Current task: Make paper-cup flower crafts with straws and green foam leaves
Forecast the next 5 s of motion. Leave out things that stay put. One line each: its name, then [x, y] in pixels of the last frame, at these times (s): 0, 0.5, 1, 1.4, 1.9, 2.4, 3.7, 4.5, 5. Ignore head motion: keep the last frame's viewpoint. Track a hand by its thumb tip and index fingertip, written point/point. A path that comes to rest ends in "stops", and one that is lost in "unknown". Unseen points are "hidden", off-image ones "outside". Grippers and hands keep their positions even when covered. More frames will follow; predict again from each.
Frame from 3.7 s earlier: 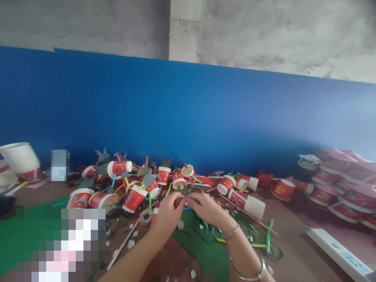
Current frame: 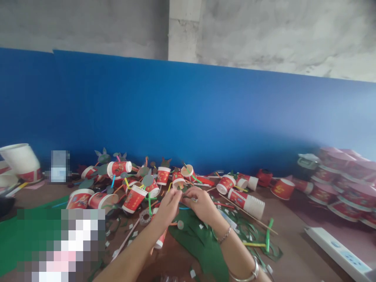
right hand: [184, 199]/[185, 204] [185, 199]/[195, 206] [187, 194]/[184, 197] [188, 196]/[184, 199] [187, 196]/[183, 199] [187, 195]/[183, 199] [189, 197]/[187, 202] [189, 197]/[188, 201] [194, 198]/[194, 199]

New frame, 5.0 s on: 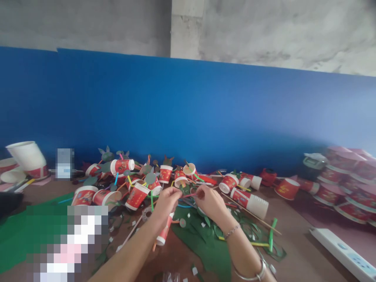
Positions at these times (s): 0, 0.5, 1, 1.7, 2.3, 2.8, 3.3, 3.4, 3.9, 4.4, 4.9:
red paper cup with orange and green straws and foam cutouts: [164, 230] [164, 230] [164, 230] [164, 230] [168, 234] [168, 235] [165, 229] [165, 225] [178, 217] [178, 216] [177, 205]
small green foam disc: [193, 195] [186, 194] [186, 190] [181, 193] [177, 195] [176, 196] hidden hidden hidden hidden hidden
left hand: [183, 193]/[180, 196] [185, 192]/[182, 194] [186, 189]/[182, 195] [156, 193]/[151, 195] [179, 201]/[177, 200] [181, 203]/[179, 202] [175, 192]/[172, 198] [173, 189]/[171, 196] [172, 190]/[168, 199] [173, 190]/[171, 194] [169, 182]/[167, 188]
right hand: [197, 196]/[197, 198] [190, 195]/[188, 196] [189, 192]/[189, 193] [185, 197]/[184, 195] [181, 198]/[176, 195] [183, 199]/[178, 196] [177, 214]/[187, 222] [176, 222]/[185, 225] [184, 208]/[181, 212] [184, 208]/[182, 213] [194, 191]/[196, 185]

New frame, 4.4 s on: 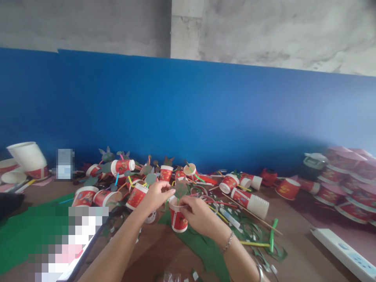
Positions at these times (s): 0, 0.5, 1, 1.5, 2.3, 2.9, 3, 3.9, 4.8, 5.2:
red paper cup with orange and green straws and foam cutouts: [179, 216] [178, 205] [181, 213] [182, 217] [182, 213] [185, 211] [184, 211] [186, 214] stops
left hand: [174, 190]/[172, 194] [169, 182]/[167, 188] [174, 189]/[173, 193] [176, 193]/[176, 198] [179, 187]/[179, 193] [180, 185]/[181, 191] [180, 184]/[181, 189] [180, 187]/[182, 190] [177, 183]/[177, 185] [177, 184]/[178, 188]
right hand: [185, 209]/[183, 214] [194, 191]/[197, 185] [192, 189]/[191, 200] [190, 195]/[189, 199] [191, 191]/[190, 196] [192, 186]/[190, 190] [192, 186]/[189, 187] [193, 190]/[192, 195] [191, 187]/[187, 182] [189, 188]/[187, 189]

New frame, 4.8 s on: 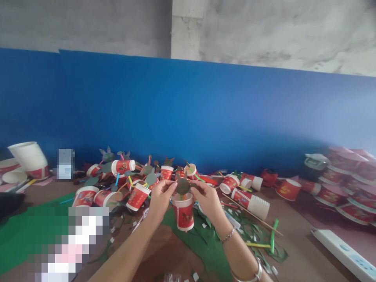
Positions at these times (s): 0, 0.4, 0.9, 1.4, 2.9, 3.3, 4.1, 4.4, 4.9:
red paper cup with orange and green straws and foam cutouts: [184, 213] [185, 215] [183, 216] [182, 214] [179, 212] [181, 216] [190, 202] [190, 206] [191, 209]
left hand: [178, 184]/[177, 185] [178, 185]/[178, 188] [176, 184]/[178, 186] [175, 184]/[179, 188] [172, 181]/[174, 186] [173, 181]/[176, 182] [177, 186]/[176, 190] [177, 192]/[176, 192] [179, 199]/[175, 198]
right hand: [191, 188]/[187, 182] [190, 188]/[187, 190] [189, 188]/[186, 192] [188, 190]/[183, 187] [189, 196]/[187, 201] [180, 207]/[188, 205] [191, 191]/[202, 196] [190, 194]/[198, 197] [190, 198]/[192, 192]

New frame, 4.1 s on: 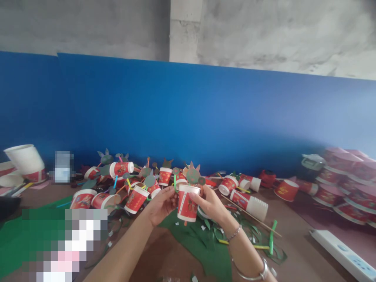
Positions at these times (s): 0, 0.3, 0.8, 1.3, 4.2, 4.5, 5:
red paper cup with orange and green straws and foam cutouts: [188, 204] [189, 208] [189, 211] [189, 214] [161, 185] [156, 192] [160, 178]
small green foam disc: hidden hidden [179, 180] [173, 185] hidden hidden [152, 158]
left hand: [175, 188]/[175, 192] [176, 194]/[175, 194] [177, 201]/[174, 201] [177, 206]/[176, 195] [187, 195]/[192, 185] [174, 197]/[181, 183] [160, 180]/[146, 164]
right hand: [190, 193]/[200, 198] [189, 196]/[197, 199] [188, 200]/[190, 194] [187, 207]/[185, 195] unknown

